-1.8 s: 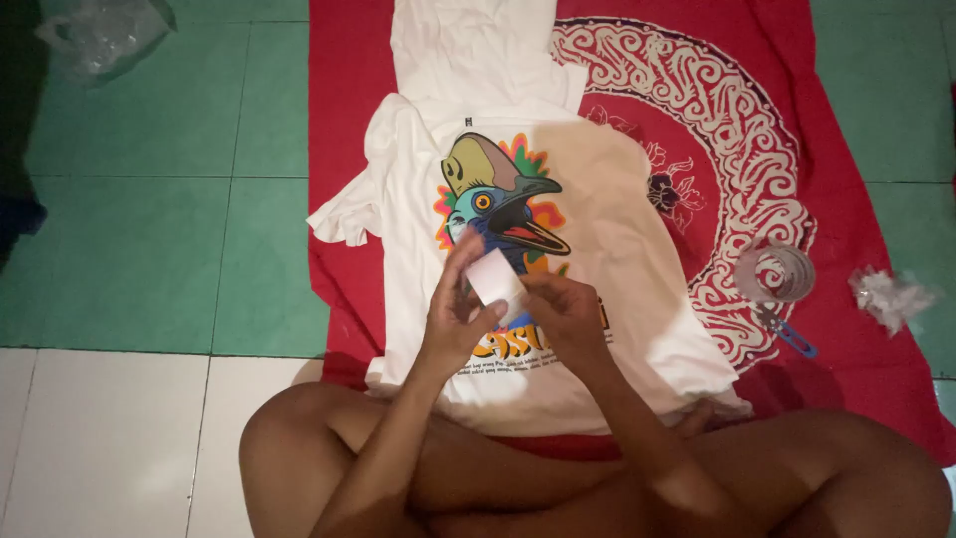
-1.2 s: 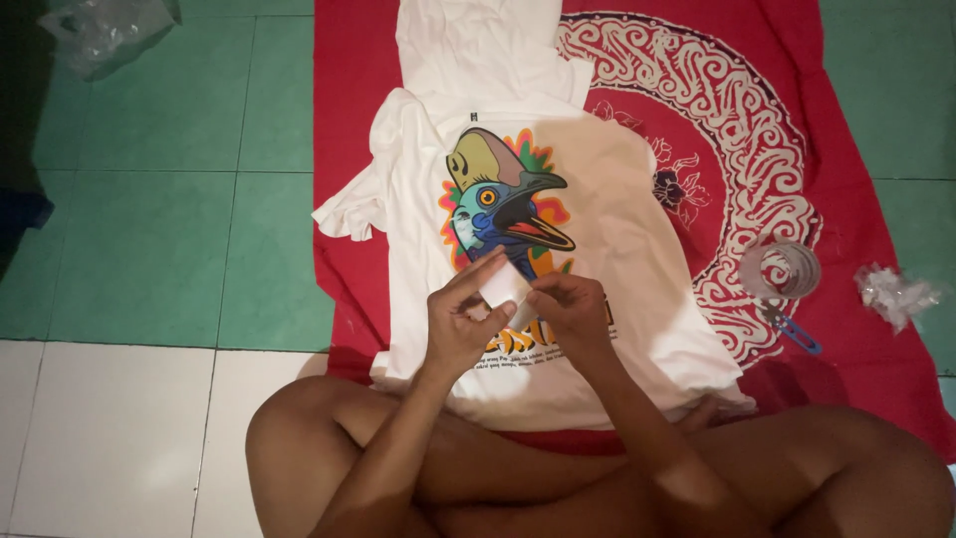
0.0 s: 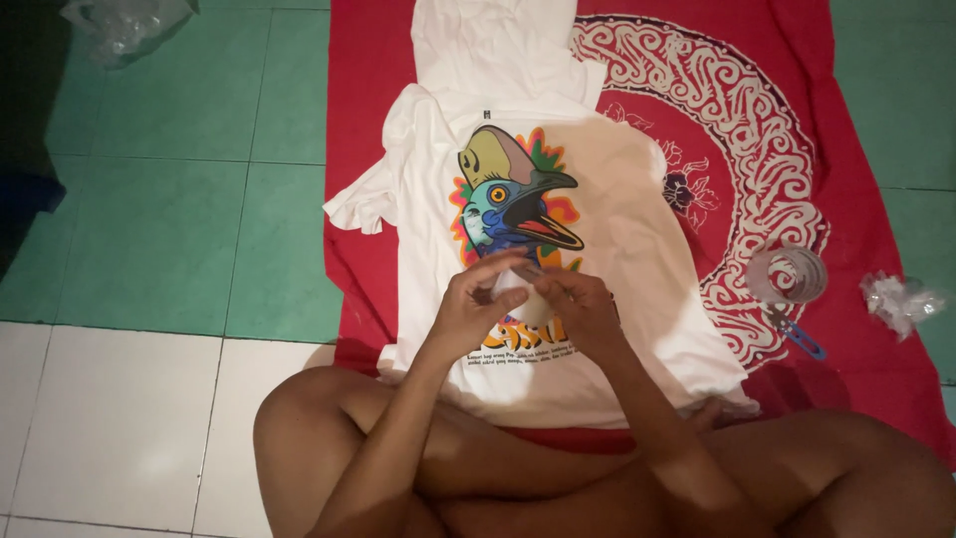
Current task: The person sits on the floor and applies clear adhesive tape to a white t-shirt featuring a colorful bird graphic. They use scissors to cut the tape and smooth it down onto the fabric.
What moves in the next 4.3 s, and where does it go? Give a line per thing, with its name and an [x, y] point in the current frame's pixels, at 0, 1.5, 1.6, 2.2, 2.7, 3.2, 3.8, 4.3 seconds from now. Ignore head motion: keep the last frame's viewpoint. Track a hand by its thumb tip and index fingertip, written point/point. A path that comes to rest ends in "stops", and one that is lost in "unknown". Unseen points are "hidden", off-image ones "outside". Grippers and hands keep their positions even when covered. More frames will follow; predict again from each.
roll of clear adhesive tape: [517, 290] [516, 291] [520, 296] [521, 293] [523, 291] [511, 281] [530, 278] [533, 273]
left hand: [533, 295]/[529, 261] [525, 293]/[518, 286] [526, 291]/[519, 290] [528, 287]/[522, 291] [511, 277]/[505, 289] [535, 295]/[519, 258] [517, 278]/[521, 244] [503, 267]/[505, 241]
right hand: [533, 275]/[524, 282] [526, 294]/[518, 279] [535, 290]/[523, 277] [545, 292]/[538, 281] [552, 295]/[529, 276] [530, 292]/[531, 282] [549, 285]/[544, 242] [557, 278]/[556, 243]

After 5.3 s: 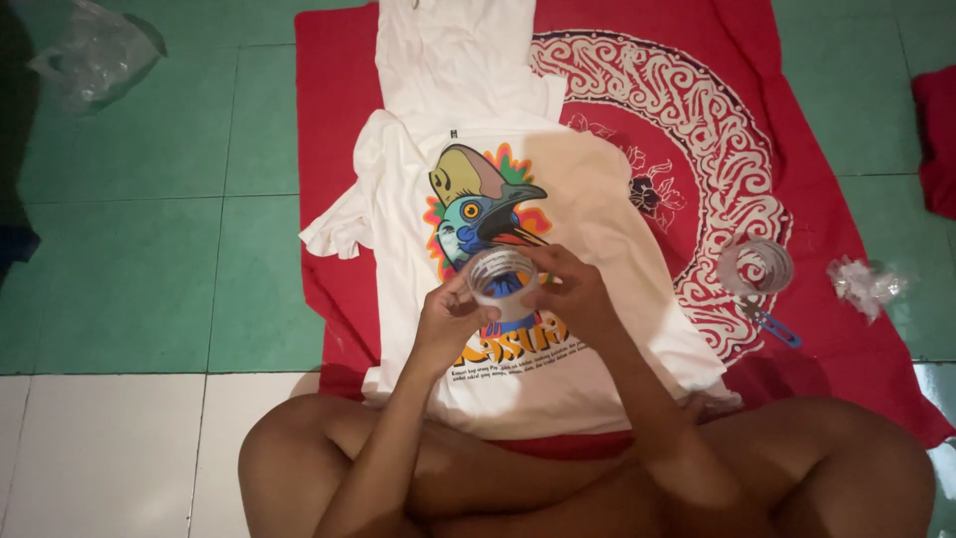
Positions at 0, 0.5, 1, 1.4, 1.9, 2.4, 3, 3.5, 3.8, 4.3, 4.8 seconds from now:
roll of clear adhesive tape: [503, 282] [505, 281] [495, 284] [483, 316] [462, 318] [466, 324] [474, 330] [467, 314] [464, 302] [480, 301] [482, 286]
left hand: [506, 316]/[485, 254] [504, 309]/[483, 253] [512, 344]/[483, 246] [444, 312]/[491, 277] [407, 311]/[457, 281] [390, 293]/[434, 305] [413, 287]/[453, 306] [413, 273]/[435, 294] [421, 269]/[441, 281] [457, 276]/[479, 261] [497, 313]/[460, 256]
right hand: [520, 301]/[522, 250] [530, 288]/[525, 243] [520, 311]/[537, 281] [483, 357]/[504, 288] [468, 361]/[500, 305] [478, 365]/[506, 313] [473, 376]/[504, 313] [473, 348]/[501, 301] [474, 335]/[498, 314] [497, 298]/[502, 297] [506, 307]/[505, 291]

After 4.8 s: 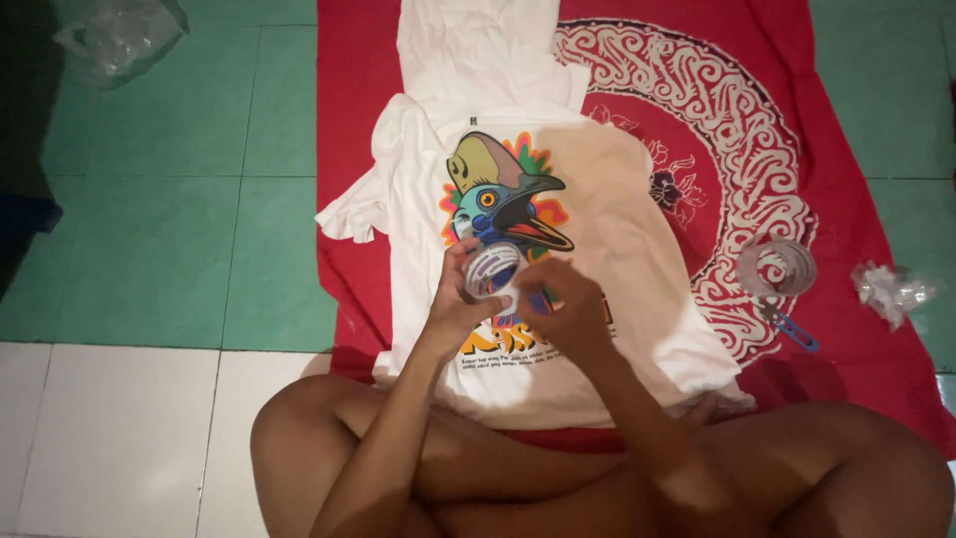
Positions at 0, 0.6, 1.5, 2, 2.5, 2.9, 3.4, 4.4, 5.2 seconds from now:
roll of clear adhesive tape: [494, 276] [505, 289] [510, 283] [520, 268] [516, 267] [515, 283] [521, 274] [522, 265] [536, 298]
left hand: [509, 304]/[474, 245] [516, 325]/[500, 244] [504, 294]/[501, 247] [511, 286]/[494, 240] [508, 280]/[488, 242] [511, 303]/[493, 255] [516, 296]/[489, 260] [513, 283]/[491, 250] [512, 297]/[516, 294]
right hand: [518, 298]/[518, 282] [533, 289]/[534, 265] [508, 309]/[519, 237] [526, 292]/[538, 226] [528, 285]/[536, 230] [531, 299]/[533, 245] [533, 302]/[534, 237] [526, 304]/[530, 247] [560, 262]/[536, 279]

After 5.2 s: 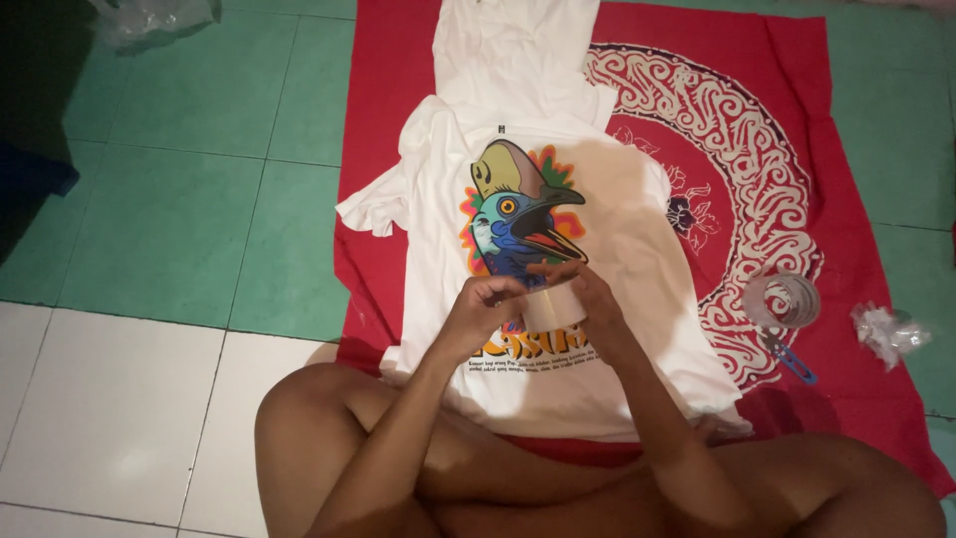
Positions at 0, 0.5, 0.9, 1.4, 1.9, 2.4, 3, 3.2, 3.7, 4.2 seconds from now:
roll of clear adhesive tape: [553, 305] [556, 305] [557, 304] [556, 304] [557, 306] [541, 286] [478, 247] [466, 261] [460, 271] [461, 258]
left hand: [528, 303]/[532, 300] [530, 306]/[536, 302] [524, 302]/[534, 295] [525, 302]/[535, 295] [523, 301]/[535, 296] [512, 285]/[523, 281] [457, 269]/[465, 270] [444, 278]/[449, 275] [440, 288]/[444, 287] [453, 283]/[448, 283]
right hand: [580, 272]/[554, 287] [582, 272]/[557, 285] [585, 268]/[562, 283] [580, 268]/[559, 284] [583, 269]/[560, 286] [580, 257]/[550, 253] [558, 172]/[557, 138] [553, 171]/[549, 139] [553, 159]/[538, 142] [546, 167]/[543, 154]

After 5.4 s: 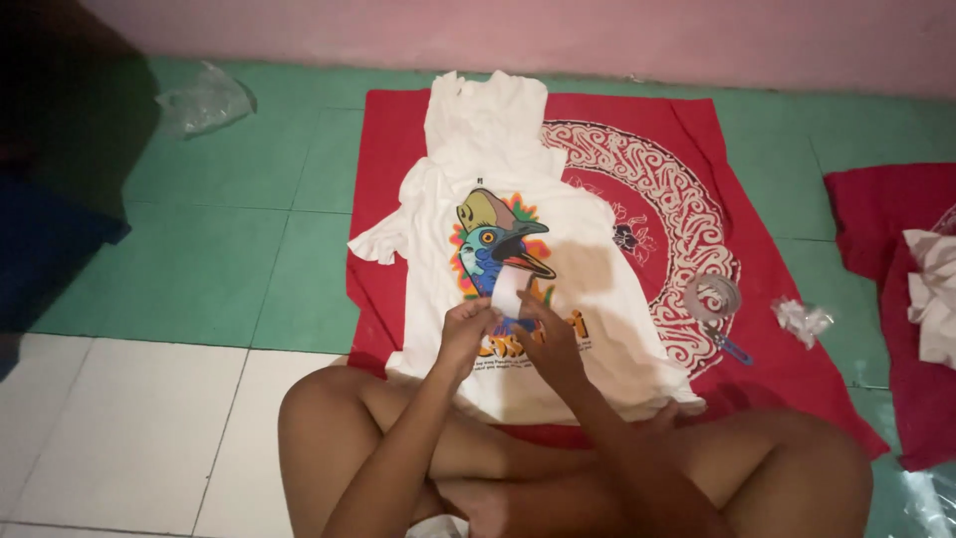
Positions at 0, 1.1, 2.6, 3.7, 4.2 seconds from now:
roll of clear adhesive tape: [511, 291] [518, 330] [508, 331] [515, 324] [507, 336]
left hand: [496, 313]/[498, 303] [515, 328]/[518, 311] [526, 354]/[515, 313] [526, 352]/[518, 305] [531, 339]/[501, 298]
right hand: [510, 324]/[517, 302] [523, 322]/[526, 315] [529, 321]/[535, 301] [541, 318]/[535, 295] [511, 375]/[486, 324]

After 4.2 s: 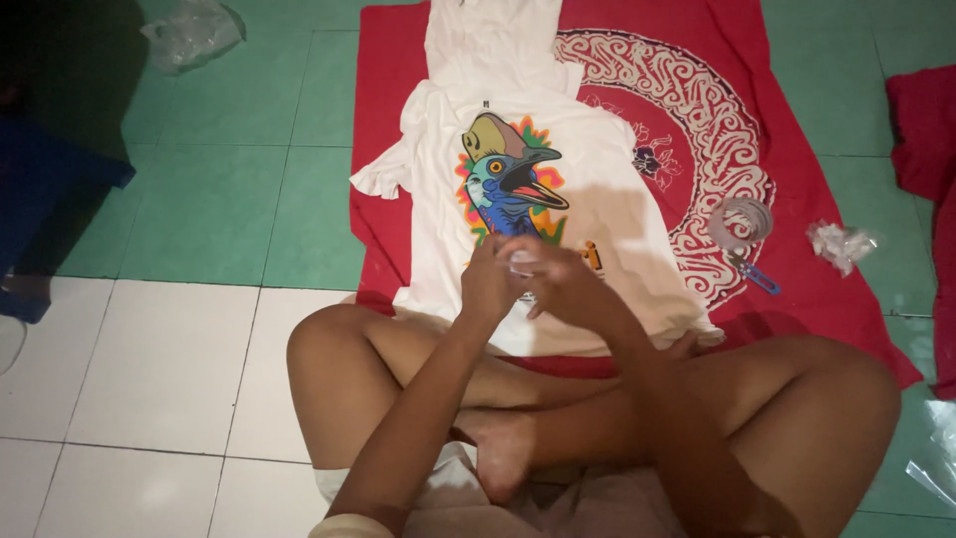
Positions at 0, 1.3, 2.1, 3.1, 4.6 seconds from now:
roll of clear adhesive tape: [520, 265] [520, 271] [530, 258] [537, 252] [528, 271]
left hand: [542, 277]/[513, 242] [498, 278]/[505, 260] [515, 242]/[516, 241] [505, 237]/[508, 243] [463, 220]/[460, 220]
right hand: [525, 283]/[500, 241] [474, 320]/[463, 272] [519, 279]/[526, 252] [516, 272]/[537, 250] [528, 292]/[534, 240]

